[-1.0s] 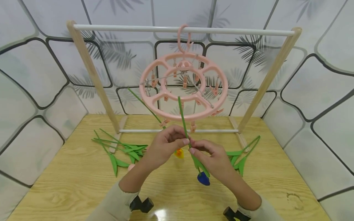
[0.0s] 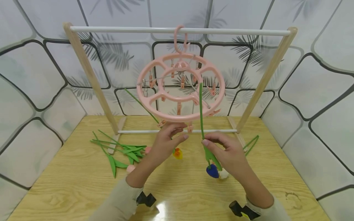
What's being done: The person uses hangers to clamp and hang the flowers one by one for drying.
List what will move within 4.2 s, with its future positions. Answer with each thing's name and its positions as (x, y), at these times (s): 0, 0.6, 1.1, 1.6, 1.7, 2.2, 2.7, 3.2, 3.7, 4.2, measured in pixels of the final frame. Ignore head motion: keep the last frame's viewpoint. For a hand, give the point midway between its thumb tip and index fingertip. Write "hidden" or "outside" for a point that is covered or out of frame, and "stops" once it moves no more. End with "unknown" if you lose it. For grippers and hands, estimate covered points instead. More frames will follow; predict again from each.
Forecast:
blue tulip: (206, 149) (206, 149) (205, 148) (206, 148) (206, 148) (205, 145) (198, 148) (190, 142) stops
left hand: (188, 131) (196, 130) (198, 130) (197, 130) (196, 131) (188, 127) (186, 128) (183, 126) stops
right hand: (203, 141) (203, 141) (203, 141) (203, 141) (203, 141) (198, 146) (194, 150) (186, 145) stops

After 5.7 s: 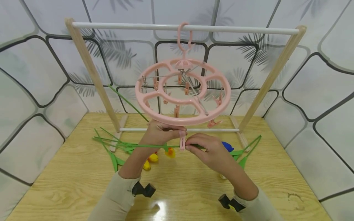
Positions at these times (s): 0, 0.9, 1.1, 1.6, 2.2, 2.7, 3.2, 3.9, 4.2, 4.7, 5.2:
blue tulip: (192, 146) (193, 144) (193, 145) (186, 128) stops
pink round clip hanger: (183, 88) (183, 87) (184, 86) (185, 83) stops
left hand: (186, 131) (182, 129) (181, 131) (176, 130) (168, 117) (166, 113) stops
right hand: (184, 148) (185, 147) (185, 146) (186, 147) (187, 146) (189, 144) (208, 142) (242, 143) (247, 143) (247, 144) (247, 146)

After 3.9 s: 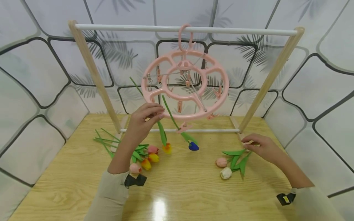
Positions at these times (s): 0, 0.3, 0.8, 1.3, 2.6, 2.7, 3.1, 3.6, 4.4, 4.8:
pale pink tulip: (237, 155) (237, 155) (238, 154) (237, 150) (230, 150) (229, 151) (220, 152) (206, 151) (198, 148) (196, 148)
left hand: (164, 114) (164, 115) (163, 114) (164, 115) (154, 111) (153, 111) (147, 106) (145, 104) (191, 144) (201, 150)
right hand: (242, 144) (247, 144) (247, 145) (247, 147) (242, 150) (240, 150) (230, 150) (216, 147) (204, 146) (203, 147)

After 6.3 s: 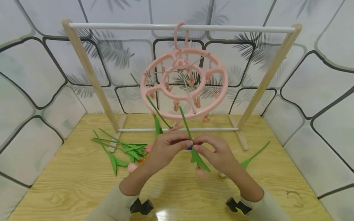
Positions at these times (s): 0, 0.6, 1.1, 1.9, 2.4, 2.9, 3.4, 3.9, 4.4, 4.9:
pale pink tulip: (194, 149) (200, 150) (220, 139) (217, 142) (215, 143) (211, 144) stops
left hand: (192, 143) (195, 138) (207, 125) (189, 118) (178, 118) (165, 116) (160, 114) (173, 126) (184, 126) (181, 126)
right hand: (193, 147) (199, 146) (218, 137) (217, 139) (213, 141) (209, 142) stops

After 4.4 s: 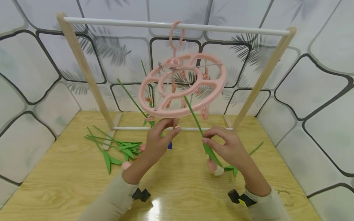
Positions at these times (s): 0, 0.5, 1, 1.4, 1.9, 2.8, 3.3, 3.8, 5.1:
pale pink tulip: (205, 141) (205, 140) (201, 139) (198, 141) (189, 141) (179, 139) (179, 138) (179, 137) (180, 135)
pink round clip hanger: (183, 83) (184, 84) (183, 83) (182, 84) (183, 84) (184, 82) (186, 83) (188, 84) (190, 83)
left hand: (179, 124) (176, 124) (176, 124) (173, 124) stops
right hand: (203, 141) (203, 140) (199, 142) (194, 144) (187, 144) (177, 142) stops

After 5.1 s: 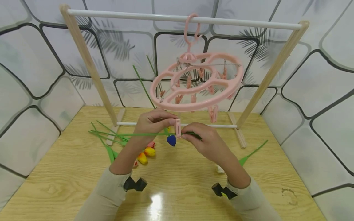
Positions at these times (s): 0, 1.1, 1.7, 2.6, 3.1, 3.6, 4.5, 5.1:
pale pink tulip: (185, 134) (176, 125) (175, 135) (175, 130) stops
white tulip: (243, 160) (243, 160) (243, 160) (243, 160) (243, 160) (243, 160) (244, 163) (235, 157)
left hand: (176, 120) (162, 113) (156, 118) (192, 110) (191, 112) (190, 112) (185, 110) (182, 109)
right hand: (181, 137) (180, 136) (190, 141) (221, 151) (240, 153) (251, 151) (254, 155) (253, 153)

